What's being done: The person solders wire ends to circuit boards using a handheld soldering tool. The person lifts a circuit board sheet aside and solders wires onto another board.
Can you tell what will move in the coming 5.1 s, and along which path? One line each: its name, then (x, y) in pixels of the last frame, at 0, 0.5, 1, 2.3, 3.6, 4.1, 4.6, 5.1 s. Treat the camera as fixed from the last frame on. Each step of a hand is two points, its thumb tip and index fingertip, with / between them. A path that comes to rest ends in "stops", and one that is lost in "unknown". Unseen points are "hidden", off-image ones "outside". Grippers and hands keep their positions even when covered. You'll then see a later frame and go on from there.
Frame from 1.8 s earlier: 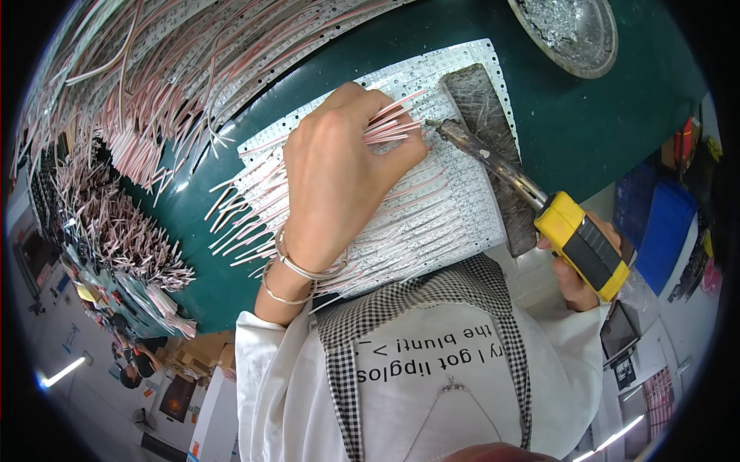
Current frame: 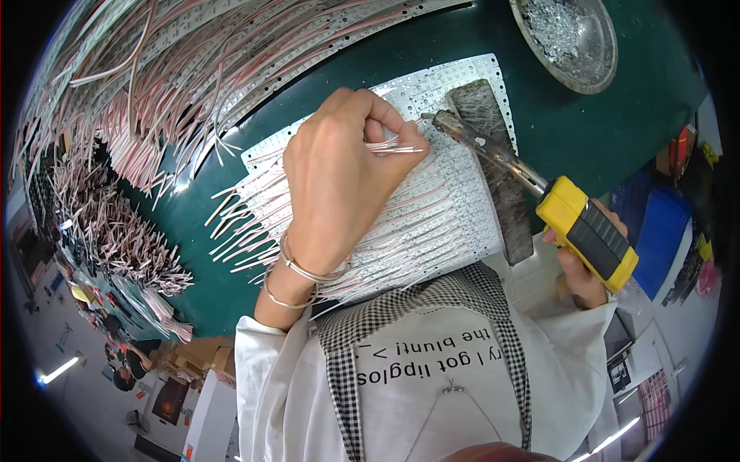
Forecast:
yellow soldering gun: (564, 210) (568, 221) (568, 225) (591, 211) (573, 205) (580, 213) (615, 214) (572, 191)
small bunch of pink and white wires: (391, 147) (389, 149) (390, 148) (377, 120) (376, 114) (370, 117) (338, 132) (347, 102)
left hand: (399, 139)/(385, 134) (398, 138)/(384, 135) (401, 137)/(384, 134) (396, 127)/(372, 112) (395, 120)/(380, 105) (389, 125)/(375, 111) (369, 133)/(349, 121) (369, 105)/(342, 99)
right hand: (540, 254)/(557, 210) (543, 261)/(556, 223) (542, 262)/(557, 223) (567, 261)/(576, 219) (549, 258)/(568, 205) (549, 260)/(562, 222) (583, 265)/(591, 231) (544, 249)/(560, 210)

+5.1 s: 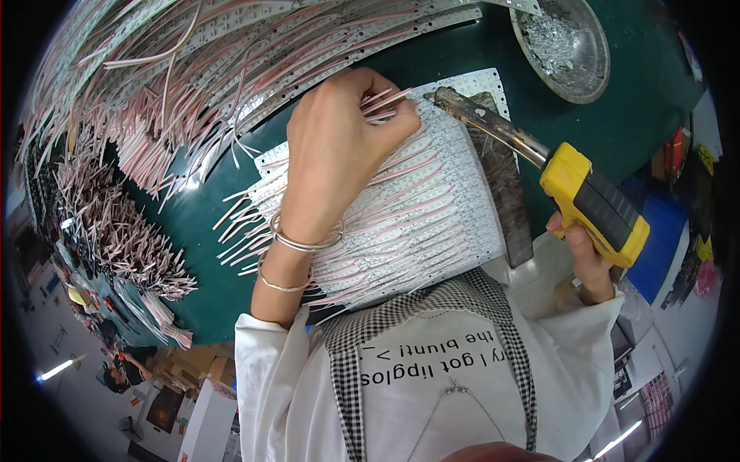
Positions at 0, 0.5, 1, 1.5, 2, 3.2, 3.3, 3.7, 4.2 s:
yellow soldering gun: (569, 179) (557, 168) (569, 175) (568, 173) (563, 174) (510, 416) (512, 418) (522, 424) (524, 430)
white circuit board sheet with rows of wires: (397, 202) (397, 202) (397, 202) (397, 202) (397, 202) (402, 377) (403, 384) (403, 395) (406, 405)
small bunch of pink and white wires: (383, 103) (379, 98) (379, 96) (380, 95) (375, 88) hidden hidden hidden hidden
left hand: (403, 106)/(378, 100) (393, 100)/(372, 96) (399, 99)/(377, 95) (401, 101)/(382, 97) (397, 98)/(376, 94) (399, 433)/(388, 433) (397, 435)/(388, 436) (380, 441)/(384, 443) (369, 443)/(383, 448)
right hand: (548, 230)/(559, 196) (538, 220)/(547, 185) (549, 226)/(560, 192) (548, 227)/(559, 191) (546, 230)/(556, 191) (479, 415)/(510, 414) (479, 417)/(509, 415) (488, 421)/(516, 420) (492, 427)/(518, 427)

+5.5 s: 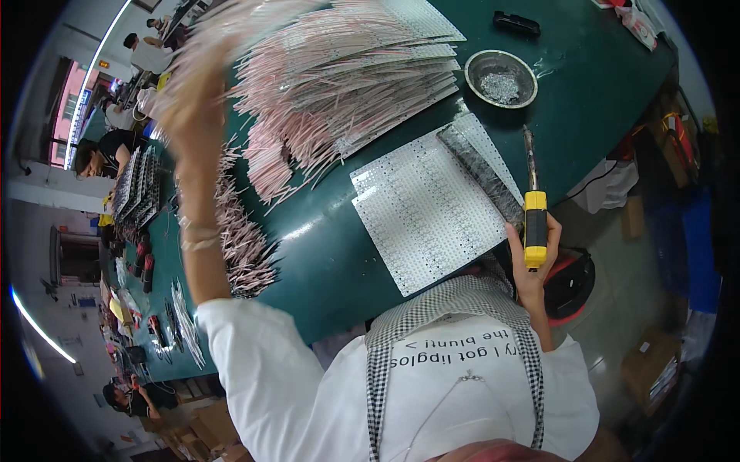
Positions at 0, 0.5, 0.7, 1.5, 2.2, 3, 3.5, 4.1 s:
yellow soldering gun: (535, 211) (513, 221) (423, 220) (314, 177) (312, 177) (318, 178) (323, 179) (334, 189)
white circuit board sheet with rows of wires: (249, 17) (313, 71) hidden hidden hidden hidden hidden hidden
small bunch of pink and white wires: hidden (286, 192) (297, 206) (274, 175) (277, 170) (279, 169) (279, 171) (275, 175)
left hand: (220, 78)/(230, 48) (294, 188)/(289, 182) (301, 206)/(304, 205) (278, 173)/(274, 174) (281, 168)/(277, 169) (284, 169)/(281, 168) (283, 171)/(280, 169) (277, 173)/(278, 169)
right hand: (507, 230)/(536, 212) (489, 238)/(499, 219) (414, 241)/(417, 223) (304, 191)/(318, 181) (304, 191)/(311, 184) (308, 193)/(317, 185) (313, 195)/(321, 186) (326, 205)/(334, 194)

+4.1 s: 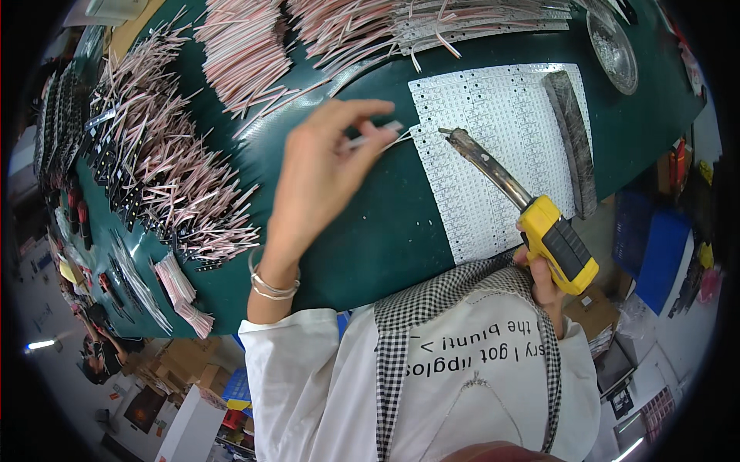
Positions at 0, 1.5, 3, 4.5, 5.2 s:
yellow soldering gun: (542, 223) (519, 206) (528, 209) (541, 218) (552, 237)
small bunch of pink and white wires: (370, 136) (383, 149) (381, 149) (379, 147) (390, 163)
left hand: (380, 130)/(380, 114) (400, 133)/(389, 129) (405, 130)/(394, 126) (414, 148)/(409, 134) (446, 173)/(430, 168)
right hand: (530, 262)/(531, 224) (498, 243)/(511, 216) (506, 246)/(518, 219) (520, 256)/(532, 228) (540, 267)/(550, 238)

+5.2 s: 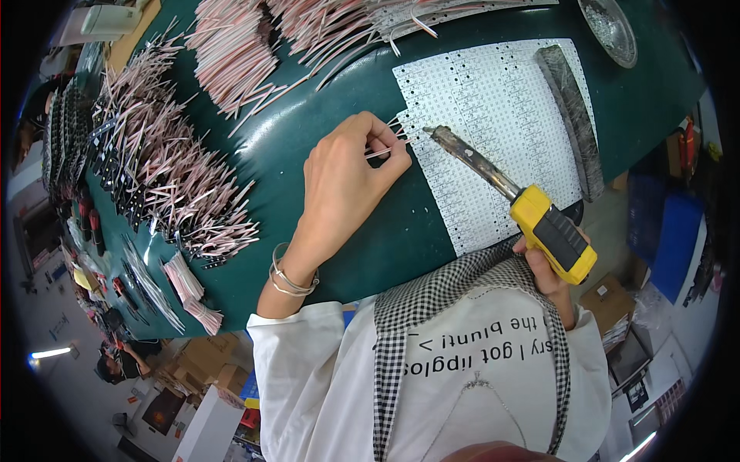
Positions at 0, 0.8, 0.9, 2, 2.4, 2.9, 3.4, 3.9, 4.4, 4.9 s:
yellow soldering gun: (534, 213) (517, 212) (517, 213) (604, 255) (647, 281) (680, 297) (676, 284) (663, 275) (644, 284) (585, 249)
small bunch of pink and white wires: (378, 152) (377, 153) (377, 153) (388, 166) stops
thick bundle of pink and white wires: hidden hidden hidden (187, 39) outside outside (561, 405) (502, 280) (524, 310) (431, 182)
left hand: (399, 147)/(383, 144) (386, 142)/(371, 140) (386, 142)/(372, 141) (319, 148)/(274, 83) (263, 50)/outside unknown
right hand: (523, 249)/(532, 214) (496, 250)/(509, 219) (496, 251)/(509, 220) (580, 294)/(587, 275) (634, 317)/(636, 291) (666, 329)/(672, 309) (664, 317)/(668, 296) (653, 311)/(651, 290) (621, 321)/(634, 298) (566, 285)/(577, 258)

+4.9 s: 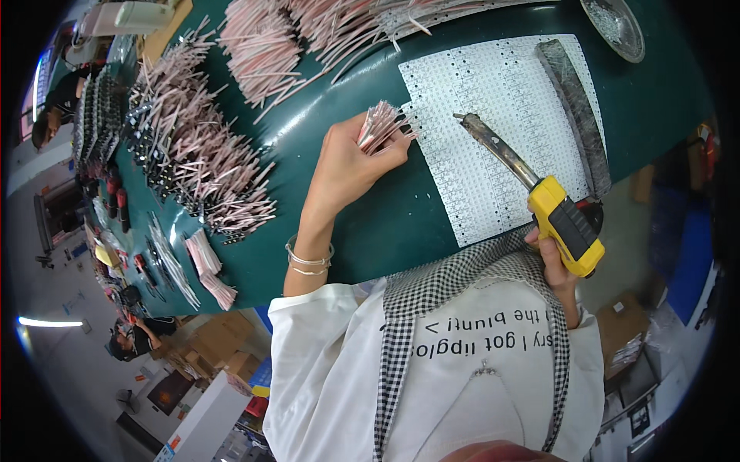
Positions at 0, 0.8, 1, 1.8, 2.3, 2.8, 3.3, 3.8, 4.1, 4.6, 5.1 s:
yellow soldering gun: (549, 203) (476, 179) (481, 183) (486, 192) (486, 186) (482, 181) (489, 185) (509, 212) (513, 217) (508, 205) (477, 191)
thick bundle of pink and white wires: (379, 126) (356, 114) (359, 115) (350, 119) (360, 120) (360, 114) (361, 115) (350, 126) (328, 128) (382, 133) (368, 130)
left hand: (405, 142)/(393, 145) (365, 127)/(356, 127) (368, 128)/(358, 129) (369, 134)/(361, 137) (374, 131)/(366, 132) (370, 129)/(362, 127) (371, 130)/(362, 129) (363, 131)/(370, 131) (343, 128)/(345, 118) (392, 146)/(382, 146) (375, 138)/(365, 139)
right hand: (530, 239)/(541, 214) (461, 213)/(473, 187) (464, 216)/(476, 192) (467, 223)/(479, 201) (468, 216)/(480, 194) (462, 211)/(475, 183) (467, 218)/(478, 188) (487, 242)/(498, 217) (491, 245)/(501, 223) (489, 234)/(500, 211) (458, 221)/(471, 194)

